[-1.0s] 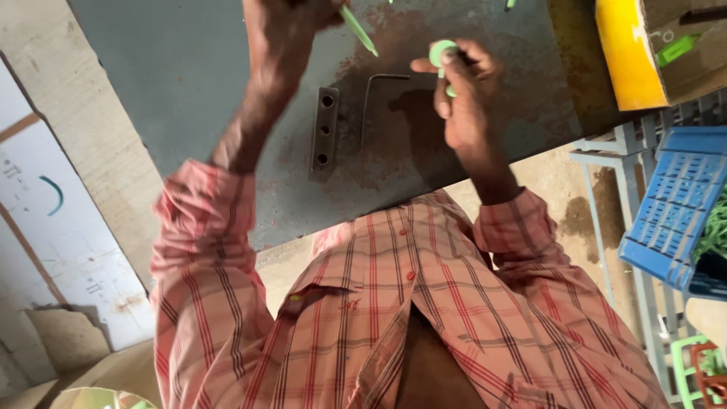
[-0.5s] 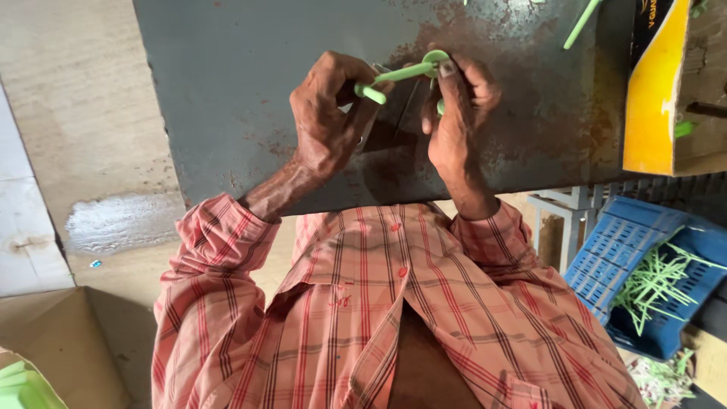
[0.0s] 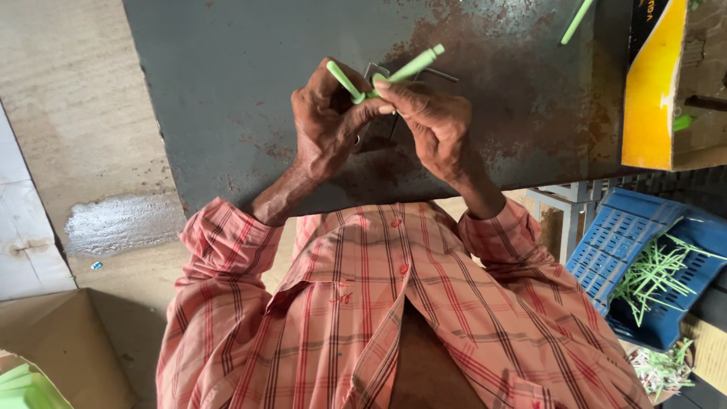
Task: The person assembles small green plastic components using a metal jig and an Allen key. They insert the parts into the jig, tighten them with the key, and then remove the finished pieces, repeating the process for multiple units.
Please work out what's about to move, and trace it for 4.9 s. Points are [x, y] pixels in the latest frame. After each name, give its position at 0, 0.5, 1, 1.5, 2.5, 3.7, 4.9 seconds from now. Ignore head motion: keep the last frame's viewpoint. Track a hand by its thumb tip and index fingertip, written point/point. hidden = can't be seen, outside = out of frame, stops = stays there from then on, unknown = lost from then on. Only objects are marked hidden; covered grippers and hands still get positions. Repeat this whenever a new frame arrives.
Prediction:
green L-shaped plastic crank rod: [392, 80] [385, 98] [381, 109] [374, 99] [394, 110] [401, 115] [395, 118]
green plastic washer: [379, 82] [369, 99] [358, 105] [347, 111] [373, 124] [378, 127] [368, 118]
green ribbed plastic knob: hidden hidden hidden [468, 68] [429, 97] [435, 108] [426, 112]
left hand: [386, 107]/[365, 88] [386, 113]/[367, 80] [372, 116]/[357, 117] [366, 111]/[352, 103] [387, 127]/[376, 115] [390, 130]/[384, 121] [384, 115]/[375, 116]
right hand: [421, 92]/[419, 61] [413, 98]/[416, 83] [431, 97]/[423, 91] [474, 72]/[468, 51] [434, 104]/[422, 93] [474, 107]/[448, 114] [415, 127]/[430, 98]

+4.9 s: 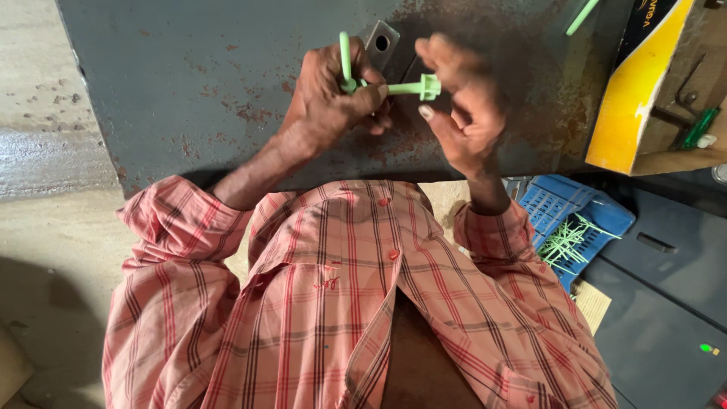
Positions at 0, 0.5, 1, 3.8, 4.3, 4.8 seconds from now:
green plastic washer: [362, 84] [358, 77] [371, 98] hidden hidden hidden
green ribbed plastic knob: [429, 87] [460, 89] [434, 92] hidden hidden hidden
left hand: [382, 84]/[370, 82] [376, 77]/[369, 84] [380, 86]/[377, 90] [295, 11]/outside [261, 10]/outside [351, 34]/outside
right hand: [421, 104]/[442, 74] [450, 95]/[458, 78] [433, 100]/[428, 81] unknown

